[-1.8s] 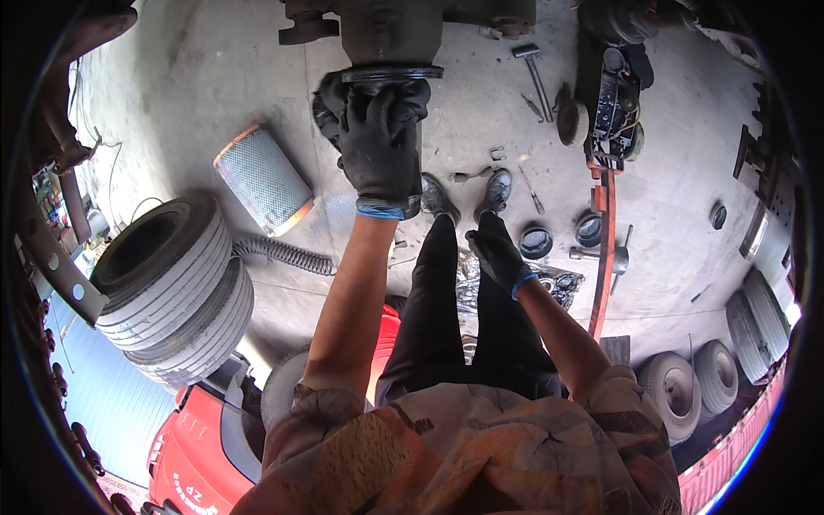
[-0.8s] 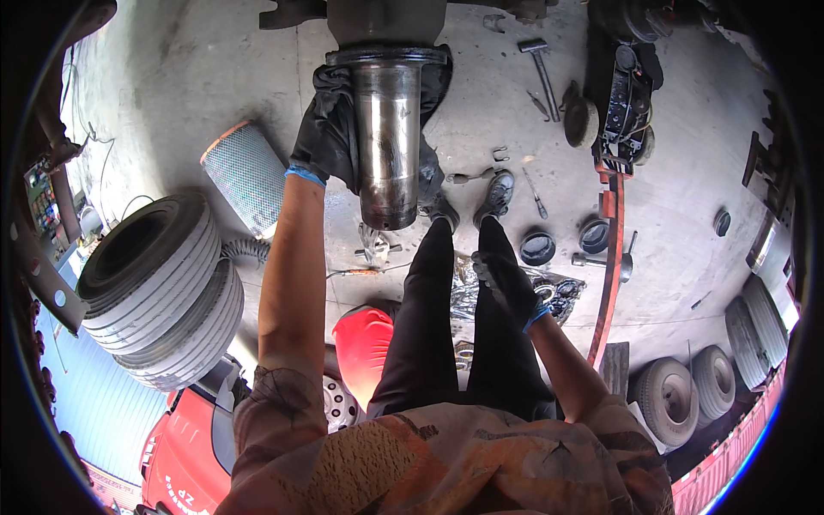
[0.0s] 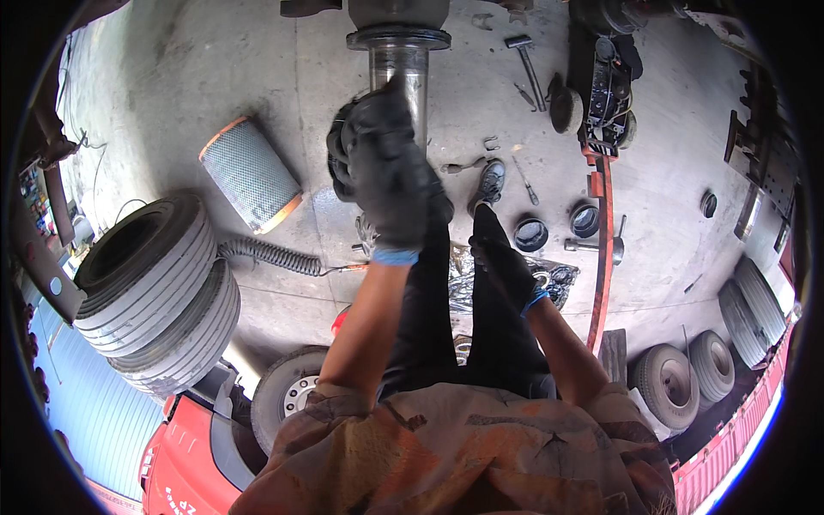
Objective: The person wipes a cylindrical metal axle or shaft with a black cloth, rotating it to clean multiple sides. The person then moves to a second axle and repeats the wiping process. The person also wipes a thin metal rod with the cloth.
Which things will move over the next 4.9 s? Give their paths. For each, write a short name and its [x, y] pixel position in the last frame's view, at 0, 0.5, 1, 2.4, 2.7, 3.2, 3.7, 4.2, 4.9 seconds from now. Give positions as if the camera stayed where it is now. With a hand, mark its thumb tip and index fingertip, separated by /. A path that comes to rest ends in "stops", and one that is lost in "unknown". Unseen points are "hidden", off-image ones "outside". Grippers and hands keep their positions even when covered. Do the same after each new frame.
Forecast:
black cloth: [360, 139] [389, 117] [431, 159] [442, 132] [405, 115] [373, 129] [382, 149] [413, 164] [390, 198]
left hand: [420, 148]/[381, 129] [411, 119]/[375, 102] [366, 112]/[372, 103] [337, 158]/[336, 136] [338, 137]/[341, 117] [350, 133]/[349, 110] [368, 115]/[374, 107] [390, 181]/[377, 169] [369, 165]/[368, 150]
right hand: [485, 249]/[476, 243] [495, 246]/[490, 234] [494, 244]/[489, 230] [524, 134]/[513, 123] [389, 159]/[395, 124] [408, 92]/[419, 65] [451, 101]/[438, 86] [404, 201]/[415, 175] [443, 155]/[430, 139]

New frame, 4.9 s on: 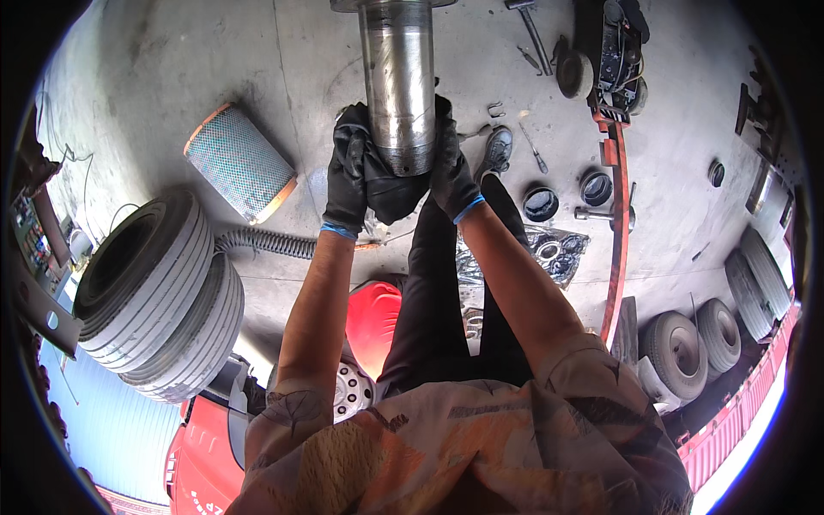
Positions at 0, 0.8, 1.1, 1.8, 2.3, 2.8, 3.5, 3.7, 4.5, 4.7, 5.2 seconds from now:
black cloth: [390, 180] [337, 198] [329, 212] [295, 215] [250, 234] [260, 270] [269, 259] [286, 254] [281, 246] [292, 243] [275, 262]
left hand: [362, 145]/[360, 128] [329, 273]/[329, 248] [319, 264]/[302, 233] [306, 289]/[283, 260] [215, 279]/[221, 247] [232, 310]/[226, 273] [202, 250]/[221, 226] [252, 249]/[259, 235] [278, 247]/[257, 221] [277, 265]/[257, 239] [281, 277]/[262, 250]
right hand: [447, 126]/[429, 109] [342, 314]/[334, 289] [358, 245]/[365, 209] [316, 223]/[305, 219] [324, 218]/[305, 205] [272, 229]/[260, 180] [280, 214]/[260, 209] [273, 254]/[250, 225] [246, 243]/[220, 213] [253, 243]/[229, 188] [342, 237]/[332, 190]

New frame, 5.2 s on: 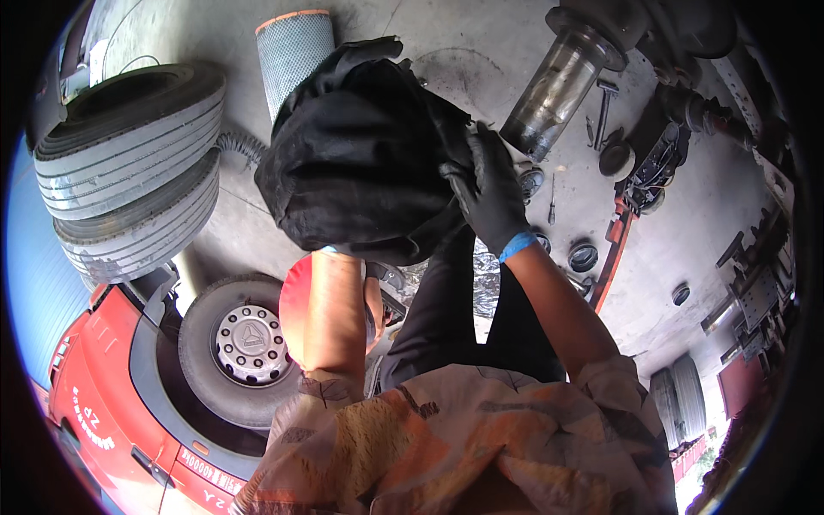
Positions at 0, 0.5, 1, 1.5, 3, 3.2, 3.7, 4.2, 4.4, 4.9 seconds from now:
black cloth: [367, 157] [399, 134] [407, 137] [470, 104] [542, 73] [538, 72] [512, 79] [525, 90] [528, 96] [505, 119]
left hand: [365, 175]/[351, 140] [381, 180]/[368, 141] [390, 174]/[374, 134] [511, 157]/[500, 99] [576, 71]/[563, 38] [570, 67]/[557, 42] [539, 54]/[538, 46] [551, 132]/[546, 106] [552, 127]/[541, 92] [530, 98]/[529, 75]
right hand: [452, 171]/[471, 129] [406, 191]/[400, 155] [422, 238]/[410, 199] [512, 200]/[516, 176] [567, 221]/[562, 206] [567, 209]/[555, 197] [555, 225]/[544, 215] [549, 227]/[534, 219] [556, 217]/[540, 210] [558, 222]/[545, 214]

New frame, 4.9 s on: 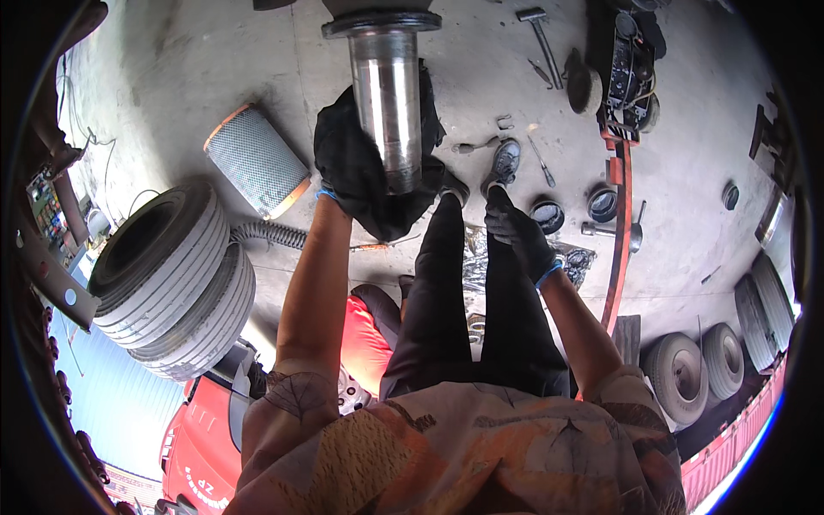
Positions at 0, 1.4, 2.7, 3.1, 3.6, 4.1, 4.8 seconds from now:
black cloth: [360, 167] [475, 173] [607, 247] [561, 178] [431, 139] [441, 149] [427, 184]
left hand: [373, 128]/[363, 104] [449, 247]/[441, 223] [499, 175]/[527, 175] [471, 181]/[491, 162] [374, 187]/[405, 176] [376, 198]/[391, 184] [362, 222]/[377, 201]
right hand: [505, 211]/[491, 207] [461, 182]/[471, 143] [679, 294]/[699, 280] [633, 165]/[655, 135] [401, 64]/[414, 52] [420, 41]/[421, 40] [400, 151]/[405, 127]

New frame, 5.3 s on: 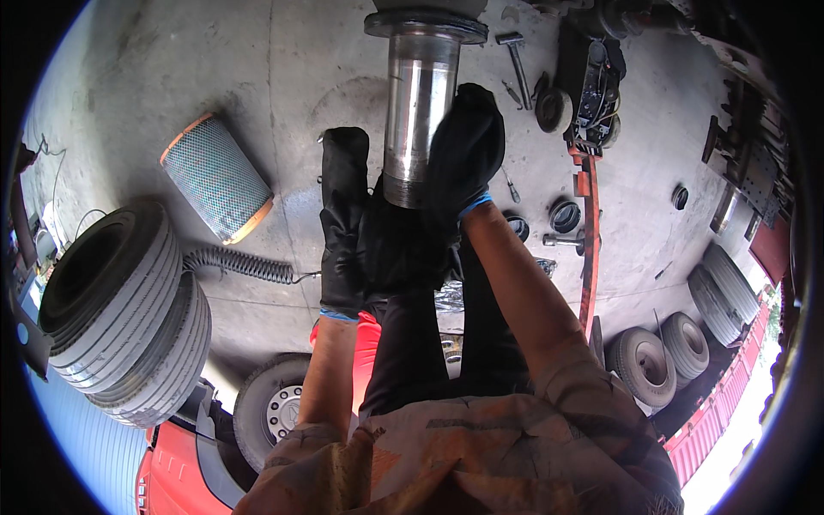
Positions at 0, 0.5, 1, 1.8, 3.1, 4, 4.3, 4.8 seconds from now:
black cloth: [418, 216] [434, 198] [429, 203] [401, 228] [354, 226] [410, 246] [370, 269] [323, 270]
left hand: [350, 240]/[353, 221] [354, 243]/[350, 216] [356, 240]/[357, 215] [343, 256]/[330, 223] [302, 266]/[282, 238] [324, 284]/[309, 251] [281, 307]/[264, 274] [241, 331]/[232, 304]
right hand: [437, 131]/[446, 115] [429, 155]/[436, 129] [443, 109]/[461, 92] [423, 162]/[425, 159] [374, 192]/[365, 182] [450, 212]/[448, 189] [416, 272]/[406, 251] [357, 283]/[339, 260]

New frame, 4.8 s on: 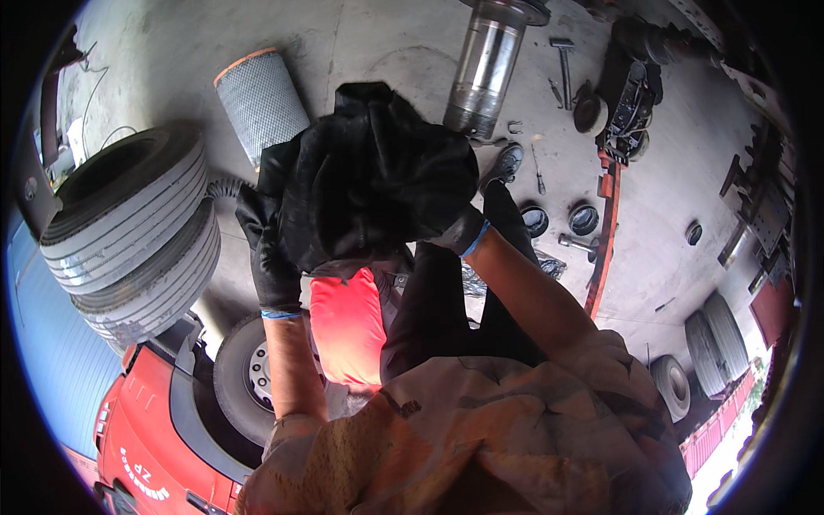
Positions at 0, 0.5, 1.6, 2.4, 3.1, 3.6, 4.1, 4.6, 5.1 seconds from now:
black cloth: [371, 178] [321, 150] [333, 138] [432, 73] [417, 56] [443, 39] [449, 76] [462, 67] [439, 81]
left hand: [269, 226]/[266, 202] [346, 258]/[345, 243] [328, 167]/[284, 150] [471, 64]/[463, 45] [470, 36]/[462, 17] [470, 40]/[468, 23] [462, 42]/[459, 26] [515, 57]/[494, 18] [451, 51]/[452, 32]
right hand: [401, 194]/[390, 168] [288, 203]/[275, 193] [393, 181]/[390, 139] [424, 169]/[425, 157] [412, 172]/[407, 161] [425, 150]/[418, 147] [431, 159]/[424, 148] [433, 177]/[429, 176] [427, 169]/[422, 148]

